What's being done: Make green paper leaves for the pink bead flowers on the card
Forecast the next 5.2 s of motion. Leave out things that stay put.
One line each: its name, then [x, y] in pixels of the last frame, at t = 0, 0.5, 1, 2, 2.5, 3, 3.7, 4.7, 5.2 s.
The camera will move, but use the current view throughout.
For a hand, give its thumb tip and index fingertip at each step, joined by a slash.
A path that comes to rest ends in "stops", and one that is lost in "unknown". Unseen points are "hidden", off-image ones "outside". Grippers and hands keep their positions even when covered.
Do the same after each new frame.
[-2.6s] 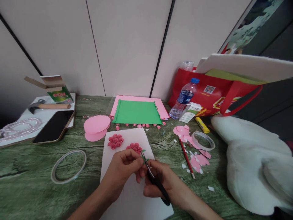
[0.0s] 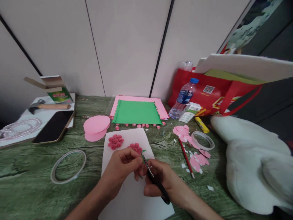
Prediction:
black-handled scissors: [153, 177] [156, 168] [164, 163] [166, 164] [161, 167] [154, 175] [154, 178] stops
small green paper leaf: [142, 156] [141, 156] [149, 162] [149, 161] [143, 155] [143, 157] [143, 159] [142, 161] [140, 162]
left hand: [147, 158]/[141, 165] [144, 155]/[139, 161] [152, 163]/[148, 167] [151, 160]/[148, 164] [147, 156]/[144, 162] [147, 158]/[141, 164] [148, 161]/[139, 166] [146, 167]/[139, 170] [146, 168]/[138, 170]
right hand: [142, 199]/[145, 177] [144, 176]/[148, 171] [148, 168]/[154, 161] [149, 166]/[157, 159] [146, 173]/[150, 166] [142, 193]/[145, 180] [144, 198]/[145, 184] [150, 202]/[148, 188] [147, 204]/[148, 188]

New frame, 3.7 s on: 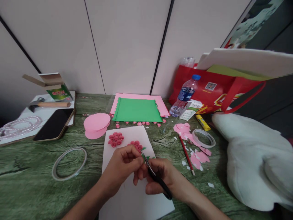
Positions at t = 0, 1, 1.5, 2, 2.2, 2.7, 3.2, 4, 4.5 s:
black-handled scissors: [154, 175] [155, 176] [154, 176] [153, 178] [154, 178] [154, 179] [155, 174] [166, 160] [167, 160]
small green paper leaf: [143, 156] [142, 158] [141, 159] [140, 162] [140, 162] [141, 163] [142, 161] [149, 159] [150, 159]
left hand: [149, 158]/[139, 163] [147, 164]/[139, 168] [146, 166]/[138, 167] [144, 168]/[138, 169] [145, 168]/[138, 168] [146, 167]/[138, 167] [148, 164]/[140, 167] [153, 163]/[149, 167] [152, 160]/[151, 162]
right hand: [144, 194]/[145, 181] [150, 199]/[149, 185] [147, 201]/[148, 184] [148, 204]/[148, 186] [148, 204]/[149, 186] [148, 206]/[148, 187] [146, 191]/[149, 184] [149, 167]/[156, 160] [149, 165]/[156, 159]

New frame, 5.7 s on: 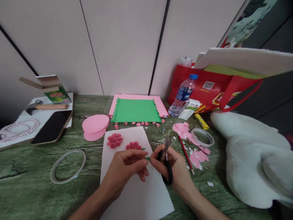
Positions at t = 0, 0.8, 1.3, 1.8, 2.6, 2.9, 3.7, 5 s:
black-handled scissors: [166, 161] [153, 173] [153, 175] [153, 175] [154, 173] [154, 173] [162, 157] [157, 154]
small green paper leaf: [148, 158] [141, 153] [141, 155] [141, 154] [143, 154] [143, 154] [147, 158] [146, 173]
left hand: [150, 161]/[150, 158] [141, 154]/[137, 163] [145, 156]/[139, 163] [144, 156]/[139, 162] [145, 155]/[142, 163] [144, 154]/[142, 163] [146, 160]/[146, 163] [132, 174]/[136, 172]
right hand: [150, 160]/[156, 158] [143, 193]/[143, 176] [143, 195]/[144, 177] [142, 195]/[146, 178] [145, 189]/[148, 180] [145, 187]/[145, 175] [149, 160]/[156, 158] [150, 153]/[149, 144]

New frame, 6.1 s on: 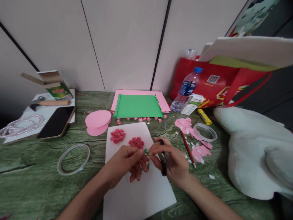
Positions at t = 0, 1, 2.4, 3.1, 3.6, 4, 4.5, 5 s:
black-handled scissors: [163, 159] [166, 154] [156, 168] [155, 167] [155, 167] [155, 167] [155, 168] [155, 171]
small green paper leaf: [147, 153] [150, 151] [144, 147] [144, 147] [143, 148] [144, 148] [143, 148] [140, 151]
left hand: [149, 151]/[148, 165] [152, 154]/[149, 160] [145, 148]/[141, 154] [145, 149]/[140, 154] [145, 150]/[141, 154] [145, 150]/[141, 154] [146, 151]/[140, 155] [143, 155]/[138, 157]
right hand: [153, 155]/[154, 154] [152, 153]/[156, 148] [144, 187]/[145, 169] [145, 189]/[147, 171] [145, 190]/[148, 173] [144, 191]/[148, 174] [143, 189]/[147, 178] [142, 193]/[147, 180]

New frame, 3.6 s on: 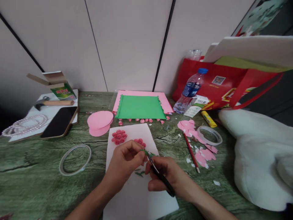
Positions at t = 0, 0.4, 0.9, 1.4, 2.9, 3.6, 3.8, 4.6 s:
black-handled scissors: [157, 171] [157, 172] [157, 172] [156, 175] [167, 152] [163, 160] [163, 160] [167, 159]
small green paper leaf: [145, 151] [145, 151] [145, 152] [142, 155] [155, 147] hidden hidden hidden
small green paper leaf: [139, 174] [139, 174] [139, 174] [139, 174] [139, 175] [144, 166] [147, 161] [151, 158]
left hand: [147, 153]/[142, 158] [147, 153]/[142, 158] [147, 154]/[141, 158] [145, 158]/[139, 161] [135, 174]/[138, 175] [139, 165]/[141, 170] [142, 163]/[145, 167] [149, 157]/[148, 161]
right hand: [146, 196]/[149, 177] [145, 196]/[149, 178] [144, 194]/[149, 181] [143, 198]/[149, 184] [155, 150]/[159, 147] [149, 162]/[153, 155] [148, 164]/[152, 157] [151, 160]/[157, 154]

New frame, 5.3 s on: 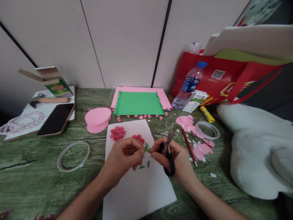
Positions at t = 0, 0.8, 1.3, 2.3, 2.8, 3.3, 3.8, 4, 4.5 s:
black-handled scissors: [168, 153] [167, 153] [156, 164] [155, 165] [155, 165] [155, 165] [154, 166] [154, 166] [159, 159]
small green paper leaf: [148, 151] [150, 150] [144, 143] [145, 146] stops
left hand: [147, 151]/[142, 155] [152, 151]/[149, 154] [140, 142]/[139, 147] [145, 147]/[143, 150] [146, 147]/[144, 151] [146, 147]/[143, 152] [145, 148]/[142, 154] [144, 149]/[142, 153] [146, 148]/[142, 152]
right hand: [150, 154]/[155, 148] [151, 154]/[156, 150] [142, 180]/[144, 162] [143, 180]/[145, 166] [142, 179]/[145, 168] [141, 180]/[146, 171] [141, 182]/[145, 174] [141, 180]/[146, 172] [144, 166]/[147, 160]

